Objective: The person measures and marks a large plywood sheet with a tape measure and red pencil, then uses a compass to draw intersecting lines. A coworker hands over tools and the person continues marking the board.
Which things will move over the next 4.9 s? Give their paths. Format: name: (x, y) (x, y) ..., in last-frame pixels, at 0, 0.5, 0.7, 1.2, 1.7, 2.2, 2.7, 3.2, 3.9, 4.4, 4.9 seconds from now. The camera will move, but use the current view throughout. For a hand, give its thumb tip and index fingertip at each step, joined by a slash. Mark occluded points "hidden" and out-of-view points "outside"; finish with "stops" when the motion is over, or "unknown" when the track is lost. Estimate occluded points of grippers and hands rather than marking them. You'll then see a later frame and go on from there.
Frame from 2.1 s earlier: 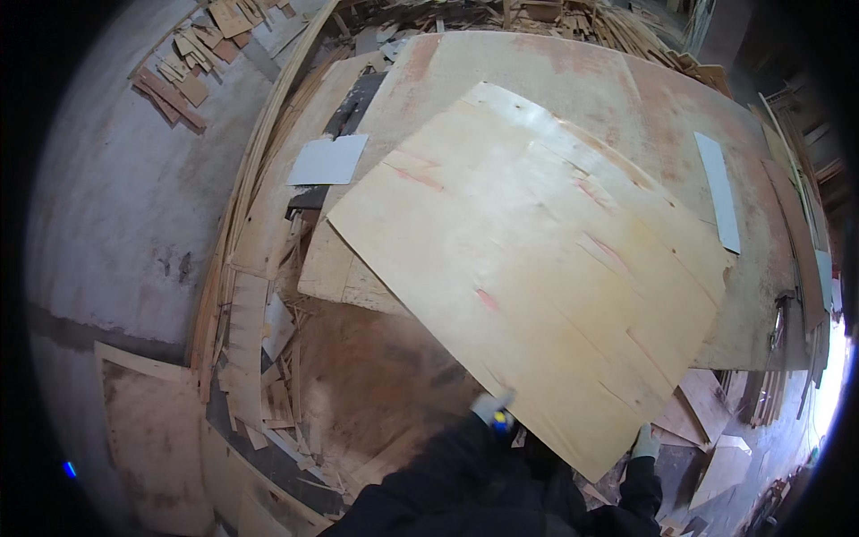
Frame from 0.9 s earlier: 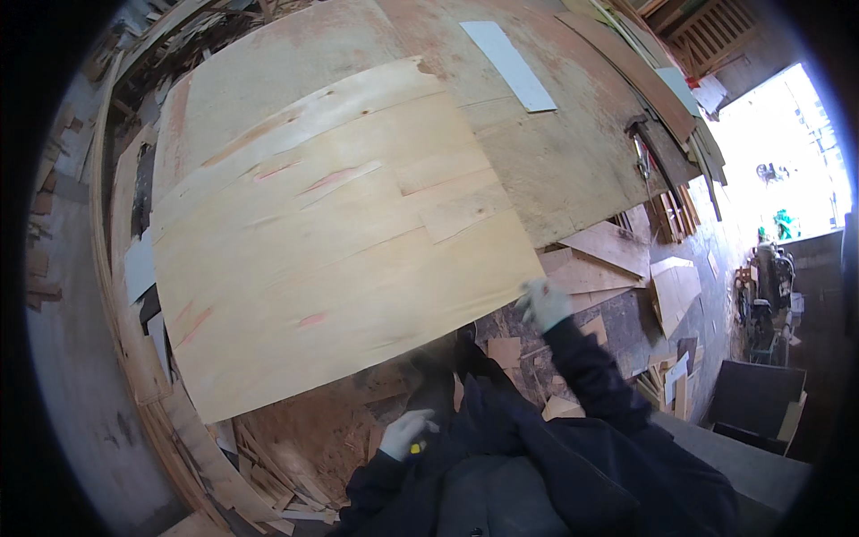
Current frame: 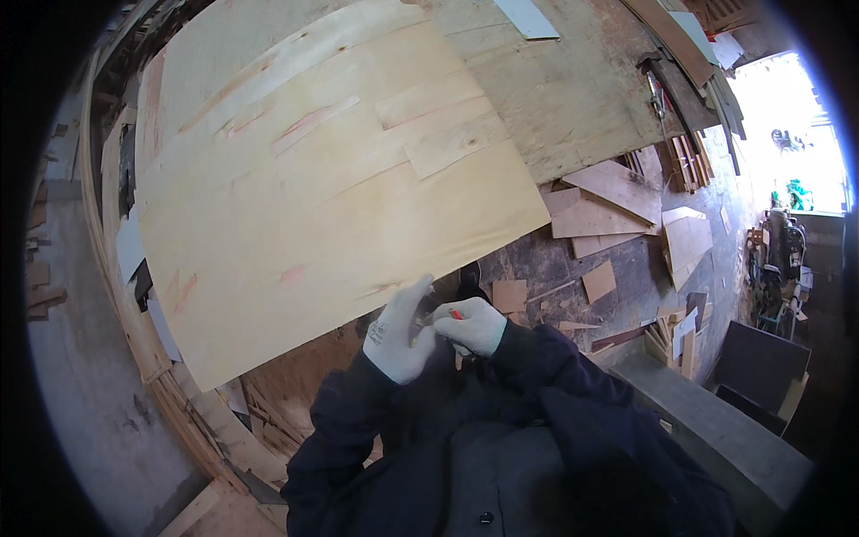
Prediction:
blue and yellow tape measure: (419, 329) (430, 341) (442, 338) (399, 318) (425, 290) (422, 285) (433, 291) (284, 359) (204, 394) stops
red pencil: (456, 315) (455, 314) (479, 310) (569, 218) (565, 220) (563, 219) (541, 266) (521, 305) (373, 355) (389, 398) (307, 399)
left hand: (428, 330)/(425, 281) (443, 343)/(446, 290) (450, 345)/(449, 301) (408, 311)/(403, 316) (432, 286)/(423, 296) (427, 279)/(419, 291) (440, 289)/(431, 293) (282, 351)/(284, 355) (206, 389)/(208, 392) stops
right hand: (436, 325)/(432, 334) (437, 328)/(445, 340) (460, 324)/(466, 331) (550, 218)/(555, 227) (547, 221)/(551, 231) (544, 219)/(545, 227) (570, 234)/(564, 244) (527, 272)/(515, 290) (370, 345)/(373, 352) (389, 388)/(384, 392) (305, 389)/(305, 395)

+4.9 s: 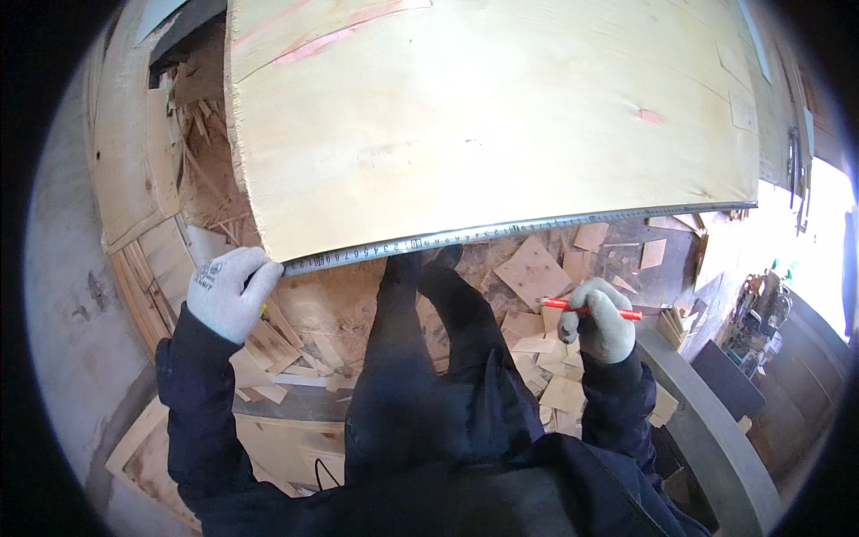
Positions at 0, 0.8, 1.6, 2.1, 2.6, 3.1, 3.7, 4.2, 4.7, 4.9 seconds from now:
blue and yellow tape measure: (263, 293) (267, 287) (264, 289) (265, 287) (266, 287) (265, 285) (266, 282) (267, 290) (271, 316) (298, 265)
red pencil: (591, 309) (456, 286) (423, 268) (408, 264) (403, 266) (400, 263) (507, 238) (566, 279) (641, 250) (635, 195)
left hand: (272, 270)/(267, 274) (273, 275)/(269, 277) (277, 275)/(271, 282) (278, 274)/(271, 278) (280, 276)/(273, 280) (278, 275)/(273, 279) (277, 272)/(273, 274) (279, 283)/(271, 284) (290, 315)/(282, 316) (321, 257)/(311, 261)
right hand: (596, 293)/(576, 303) (425, 272)/(413, 260) (397, 252)/(387, 244) (379, 253)/(371, 240) (372, 254)/(370, 243) (369, 250)/(368, 243) (495, 207)/(475, 215) (563, 252)/(537, 253) (649, 216)/(622, 212) (641, 157)/(604, 157)

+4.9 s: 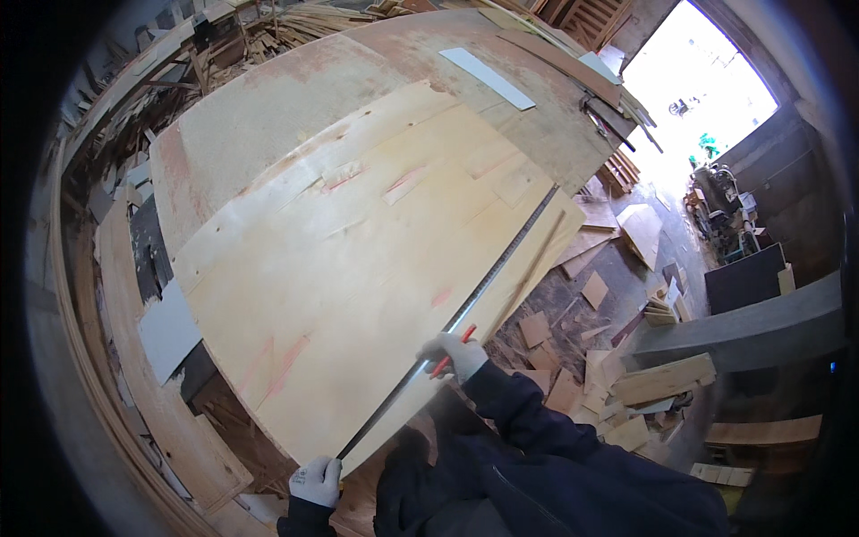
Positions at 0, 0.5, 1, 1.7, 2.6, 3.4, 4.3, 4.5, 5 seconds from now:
blue and yellow tape measure: (331, 473) (324, 397) (363, 391) (362, 417) (404, 472) stops
red pencil: (452, 352) (414, 260) (432, 264) (467, 273) (341, 394) (304, 335) (272, 313) (270, 311) (287, 339)
left hand: (338, 465)/(336, 470) (324, 380)/(328, 394) (363, 380)/(362, 388) (360, 413)/(358, 409) (379, 461)/(394, 458) (378, 461)/(390, 457) (375, 457)/(382, 450) stops
right hand: (439, 335)/(425, 349) (399, 249)/(391, 263) (414, 257)/(408, 270) (456, 257)/(446, 271) (328, 406)/(338, 416) (284, 342)/(297, 351) (255, 322)/(267, 332) (254, 320)/(265, 329) (267, 345)/(279, 357)

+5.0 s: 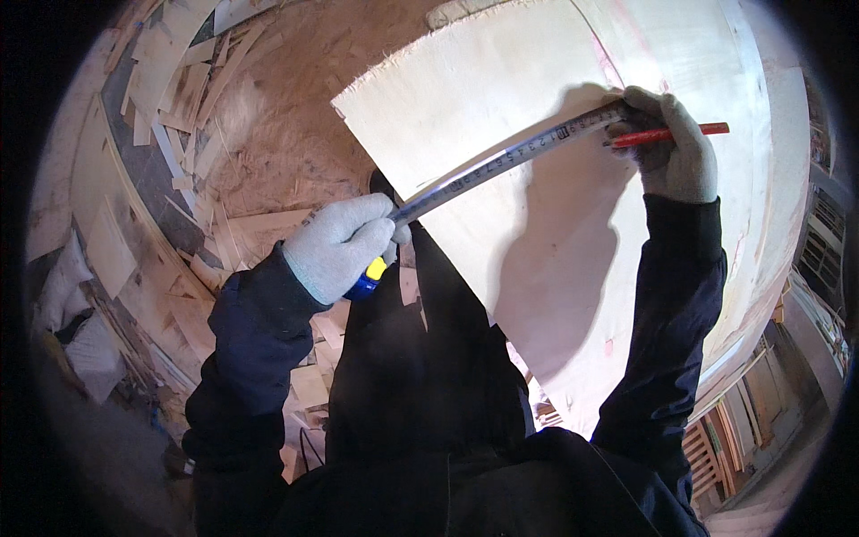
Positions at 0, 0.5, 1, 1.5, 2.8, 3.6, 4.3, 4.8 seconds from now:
blue and yellow tape measure: (365, 278) (365, 274) (366, 274) (370, 272) (369, 272) (370, 271) (371, 271) (376, 263)
red pencil: (664, 134) (664, 136) (665, 135) (673, 127) (689, 121) (679, 129) (675, 129) (703, 167)
right hand: (669, 94)/(625, 89) (670, 98)/(623, 92) (670, 97)/(623, 92) (675, 88)/(631, 83) (690, 87)/(652, 80) (680, 93)/(639, 85) (677, 92)/(638, 83) (740, 141)/(669, 126)

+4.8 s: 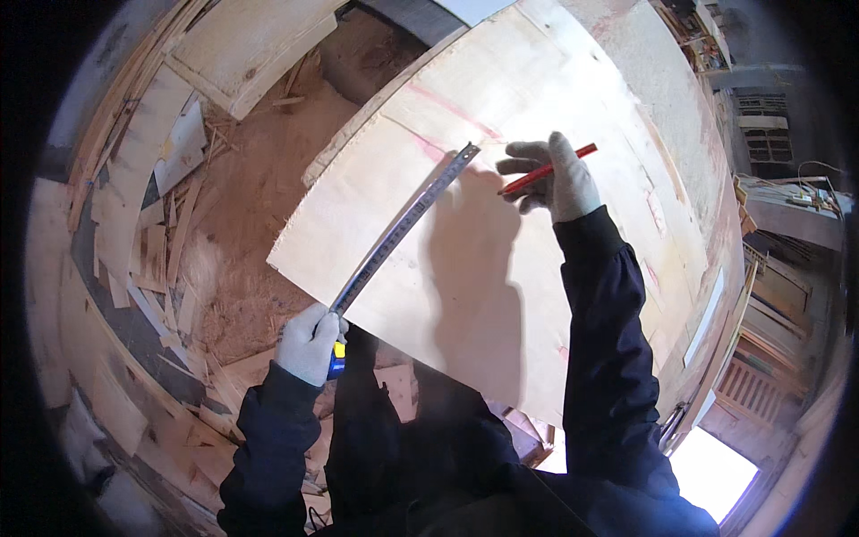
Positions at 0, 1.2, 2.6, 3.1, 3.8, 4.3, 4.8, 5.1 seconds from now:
red pencil: (548, 169) (496, 133) (483, 118) (485, 118) (494, 136) (538, 140) (519, 148) (514, 146)
left hand: (334, 317)/(342, 332) (325, 320)/(330, 334) (321, 311)/(328, 321) (324, 311)/(331, 320) (331, 317)/(336, 327) stops
right hand: (562, 128)/(511, 154) (475, 121)/(462, 129) (462, 114)/(462, 125) (462, 118)/(459, 124) (475, 132)/(470, 139) (535, 115)/(505, 133) (515, 129)/(491, 143) (504, 130)/(485, 146)

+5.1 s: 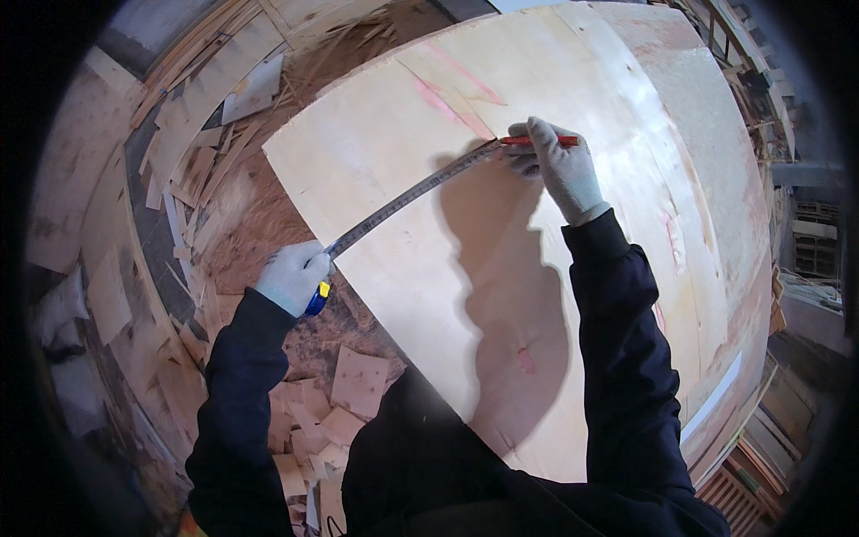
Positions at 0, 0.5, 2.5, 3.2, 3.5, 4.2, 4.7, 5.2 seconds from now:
blue and yellow tape measure: (318, 298) (320, 299) (334, 310) (328, 307) (325, 318) (309, 317) (316, 336) (304, 338)
red pencil: (540, 140) (542, 134) (538, 136) (540, 121) (537, 121) (538, 127) (546, 138) (548, 134)
left hand: (323, 257)/(325, 270) (326, 258)/(325, 270) (339, 269)/(342, 284) (333, 263)/(338, 279) (330, 271)/(335, 286) (321, 273)/(329, 290) (324, 289)/(333, 306) (312, 289)/(320, 306)
right hand: (531, 120)/(512, 135) (527, 111)/(512, 130) (519, 125)/(513, 139) (518, 111)/(514, 126) (514, 109)/(512, 125) (517, 117)/(518, 137) (522, 127)/(523, 147) (520, 123)/(520, 145)

